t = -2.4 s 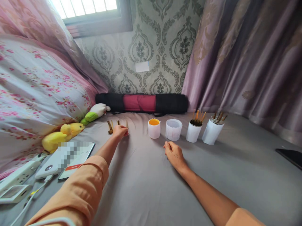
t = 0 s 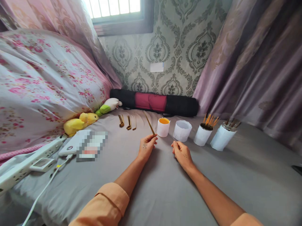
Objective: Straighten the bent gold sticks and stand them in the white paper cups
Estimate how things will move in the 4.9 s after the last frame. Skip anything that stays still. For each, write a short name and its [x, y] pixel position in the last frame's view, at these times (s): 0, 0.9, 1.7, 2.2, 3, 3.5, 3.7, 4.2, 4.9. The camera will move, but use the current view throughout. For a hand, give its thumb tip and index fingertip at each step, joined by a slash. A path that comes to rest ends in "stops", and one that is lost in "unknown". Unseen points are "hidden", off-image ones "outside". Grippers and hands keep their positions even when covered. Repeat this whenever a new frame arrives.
thin gold stick: [151, 126] [161, 122] [174, 133] [176, 142] [181, 140] stops
left hand: [157, 138]/[158, 135] [160, 141]/[163, 138] [162, 145]/[168, 142] [163, 148]/[168, 147] [162, 147]/[166, 147] [162, 146]/[165, 146] [162, 145]/[165, 145] [166, 144]/[168, 148] [170, 149]/[171, 150]

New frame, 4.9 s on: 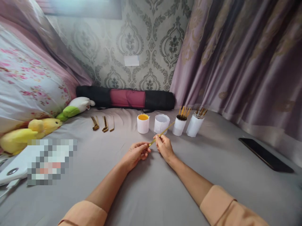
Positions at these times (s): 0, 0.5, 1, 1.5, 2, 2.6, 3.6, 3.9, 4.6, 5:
thin gold stick: [162, 134] [162, 134] [162, 134] [161, 137] [160, 138] [159, 139] [159, 139] [159, 139] [172, 136] [185, 129]
left hand: [150, 144]/[152, 145] [149, 145]/[151, 146] [148, 145]/[150, 145] [148, 145]/[150, 145] [148, 145]/[149, 145] [147, 145]/[149, 145] [146, 145]/[148, 145] [146, 145]/[148, 145] [142, 144]/[145, 143] [142, 144]/[144, 142]
right hand: [157, 136]/[154, 138] [157, 136]/[154, 139] [157, 136]/[155, 139] [162, 133]/[159, 136] [172, 130]/[165, 133] [177, 128]/[172, 131] [176, 130]/[174, 132] [176, 130]/[174, 132] [190, 126]/[188, 128] [205, 118]/[202, 122]

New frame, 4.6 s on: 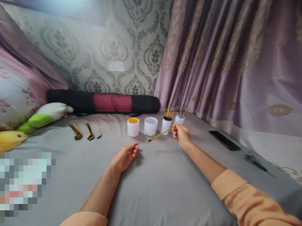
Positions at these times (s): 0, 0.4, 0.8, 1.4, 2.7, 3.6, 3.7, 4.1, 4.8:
thin gold stick: [161, 134] [172, 127] [180, 119] [185, 112] [174, 114] [171, 116] [171, 116] [171, 117] hidden
right hand: [175, 124]/[174, 126] [186, 117]/[184, 120] [195, 109]/[192, 112] [199, 102]/[196, 105] [179, 108]/[176, 111] [175, 113]/[173, 116] [175, 114]/[172, 117] [174, 115]/[172, 117] [176, 117]/[174, 118]

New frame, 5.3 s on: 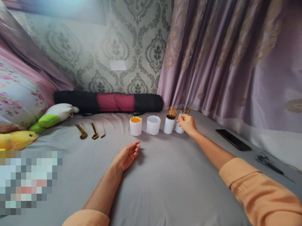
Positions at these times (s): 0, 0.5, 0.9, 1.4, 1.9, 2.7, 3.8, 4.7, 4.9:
left hand: [137, 144]/[139, 142] [137, 144]/[139, 142] [137, 144]/[139, 142] [137, 143]/[139, 142] [137, 142]/[138, 141] [115, 137]/[116, 137] [106, 134]/[106, 136] [110, 132]/[109, 132] [112, 131]/[111, 131]
right hand: [179, 117]/[177, 119] [174, 123]/[172, 125] [166, 129]/[164, 131] [151, 134]/[150, 137] [150, 135]/[148, 139] stops

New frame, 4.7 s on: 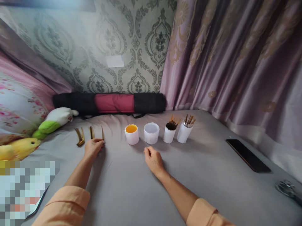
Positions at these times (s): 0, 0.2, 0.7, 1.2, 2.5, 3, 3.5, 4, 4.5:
thin gold stick: [103, 134] [104, 135] [108, 137] [113, 140] [119, 137] [131, 136] [140, 140] [147, 143] [149, 146]
left hand: [105, 141]/[104, 141] [106, 140]/[106, 140] [111, 143]/[111, 141] [119, 148]/[119, 145] [125, 155]/[127, 150] [126, 158]/[130, 151] [127, 160]/[133, 153] [129, 161]/[134, 155] [130, 161]/[135, 156]
right hand: [147, 149]/[144, 153] [147, 149]/[144, 153] [147, 149]/[145, 153] [145, 149]/[144, 153] [144, 149]/[143, 152] [145, 149]/[143, 151] [142, 152]/[141, 150] [140, 154]/[140, 150] [143, 150]/[141, 150]

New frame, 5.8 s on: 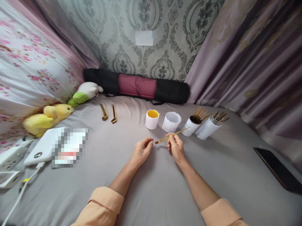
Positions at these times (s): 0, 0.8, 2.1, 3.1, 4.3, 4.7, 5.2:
thin gold stick: [173, 135] [173, 136] [172, 138] [172, 139] [220, 113] [215, 111] [205, 112]
left hand: [153, 142]/[155, 140] [158, 146]/[160, 146] [158, 149]/[159, 147] [158, 148]/[159, 147] [155, 146]/[157, 144] stops
right hand: [171, 135]/[167, 136] [171, 137]/[167, 139] [186, 130]/[180, 132] [191, 128]/[188, 130] [254, 95]/[247, 100] [240, 92]/[234, 95] [218, 96]/[214, 98]

